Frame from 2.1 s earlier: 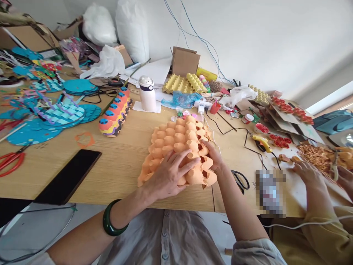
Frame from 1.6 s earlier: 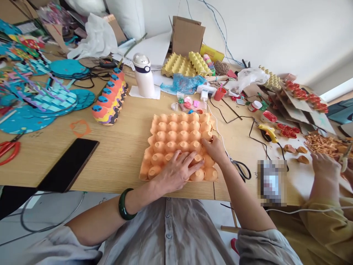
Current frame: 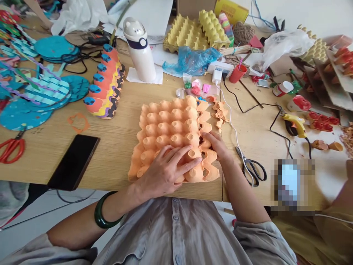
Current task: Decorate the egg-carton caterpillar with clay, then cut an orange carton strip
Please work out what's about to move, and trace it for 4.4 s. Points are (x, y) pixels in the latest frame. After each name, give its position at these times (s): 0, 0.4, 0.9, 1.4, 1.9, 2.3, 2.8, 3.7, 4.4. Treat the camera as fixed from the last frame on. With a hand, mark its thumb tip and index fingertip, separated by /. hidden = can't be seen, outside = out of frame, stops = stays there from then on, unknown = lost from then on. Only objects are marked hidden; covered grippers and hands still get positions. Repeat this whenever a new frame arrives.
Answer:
orange egg-carton strip: (207, 140) (207, 138) (205, 141) (204, 141) (199, 138) (202, 140) (204, 138) (197, 138) (204, 140)
left hand: (181, 173)/(200, 158) (183, 172)/(199, 157) (183, 173)/(199, 160) (182, 172)/(200, 158) (182, 172)/(198, 157) (176, 172)/(193, 160) (183, 171)/(198, 156) (179, 174)/(193, 161) (178, 175)/(195, 162)
right hand: (201, 132)/(201, 135) (204, 132)/(195, 137) (199, 155)/(200, 146) (202, 152)/(196, 146) (199, 149)/(186, 143) (196, 155)/(195, 147) (202, 146)/(197, 147) (195, 157)/(192, 154) (201, 162)/(200, 153)

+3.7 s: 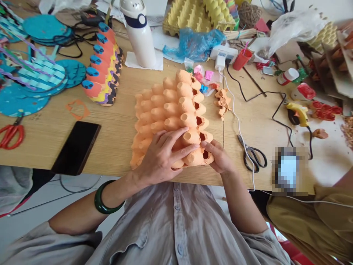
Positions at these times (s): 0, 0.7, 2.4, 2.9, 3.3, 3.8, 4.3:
large orange egg tray: (167, 123) (167, 126) (168, 139) (170, 137) (168, 139) (168, 140) hidden
orange egg-carton strip: (201, 123) (208, 126) (209, 134) (210, 133) (208, 134) (210, 134) (216, 137)
left hand: (183, 159)/(198, 145) (182, 161)/(199, 147) (195, 123)/(200, 123) (192, 123)/(201, 122) (195, 122)/(200, 119) (198, 121)/(201, 123) unknown
right hand: (200, 141)/(196, 140) (205, 147)/(203, 139) (200, 124)/(204, 126) (203, 119)/(204, 118) (200, 120)/(203, 120) (205, 120)/(204, 123) (212, 122)/(209, 125)

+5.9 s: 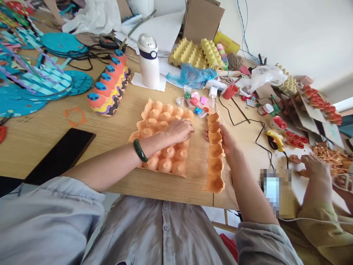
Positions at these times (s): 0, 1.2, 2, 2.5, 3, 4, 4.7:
large orange egg tray: (163, 137) (170, 140) (230, 138) (253, 141) (223, 136) (193, 122) (189, 116)
orange egg-carton strip: (215, 150) (155, 131) (150, 137) (160, 144) (150, 163) stops
left hand: (189, 132)/(190, 135) (164, 123)/(166, 109) (159, 124)/(161, 116) (167, 134)/(166, 121) (193, 132)/(189, 115) (179, 131)/(177, 122) (171, 116)/(174, 113)
right hand: (216, 121)/(208, 125) (178, 142)/(192, 125) (244, 148)/(256, 141) (264, 155)/(274, 155) (239, 148)/(254, 140) (222, 138)/(209, 134) (212, 137)/(208, 130)

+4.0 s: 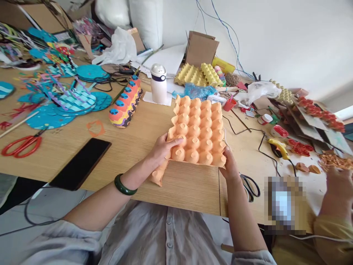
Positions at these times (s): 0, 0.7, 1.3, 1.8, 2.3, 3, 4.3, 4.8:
large orange egg tray: (197, 131) (193, 125) (208, 106) (208, 86) (213, 68) (195, 63) (210, 71) (199, 26)
orange egg-carton strip: (161, 169) (161, 169) (161, 169) (163, 148) (164, 146) (165, 142) (167, 141) (170, 137)
left hand: (185, 139)/(182, 131) (178, 126)/(181, 123) (171, 129)/(171, 127) (176, 138)/(175, 128) (177, 139)/(176, 128) (175, 137)/(174, 128) (175, 137)/(175, 131) (175, 138)/(175, 132)
right hand: (224, 145)/(212, 142) (215, 144)/(211, 138) (225, 123)/(222, 122) (224, 99)/(223, 101) (224, 76)/(224, 78) (203, 67)/(205, 69) (213, 88)/(215, 88) (189, 44)/(192, 43)

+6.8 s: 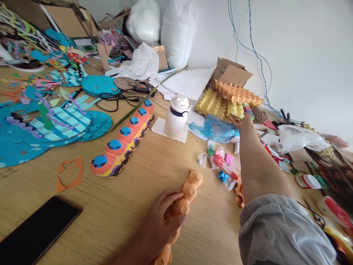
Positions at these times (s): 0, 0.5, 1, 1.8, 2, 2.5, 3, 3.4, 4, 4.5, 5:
orange egg-carton strip: (178, 215) (179, 214) (176, 217) (175, 221) (175, 221) (175, 224) (174, 225) (175, 223) (175, 221) (169, 232) (169, 237)
narrow yellow egg-carton piece: (237, 109) (243, 107) (249, 105) (267, 110) (267, 109) (266, 106) (284, 89) (251, 102) (239, 109) (231, 112) (235, 116)

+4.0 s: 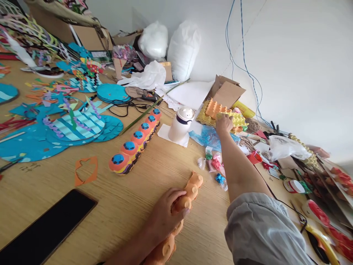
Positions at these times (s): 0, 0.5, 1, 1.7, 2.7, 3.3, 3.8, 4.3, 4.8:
orange egg-carton strip: (178, 216) (173, 225) (173, 229) (196, 228) (202, 238) (200, 242) (201, 241) (200, 240) (210, 233)
left hand: (186, 209)/(189, 194) (187, 206)/(189, 194) (187, 208)/(187, 198) (206, 212)/(204, 204) (209, 229)/(202, 210) (209, 230)/(206, 216) (209, 229)/(207, 216) (208, 227)/(207, 216) (207, 223)/(206, 215)
right hand: (217, 120)/(219, 116) (228, 131)/(228, 127) (215, 194)/(213, 188) (206, 230)/(202, 212) (212, 222)/(206, 222) (213, 219)/(207, 228) (216, 219)/(208, 227) (213, 221)/(207, 228) (220, 219)/(216, 224)

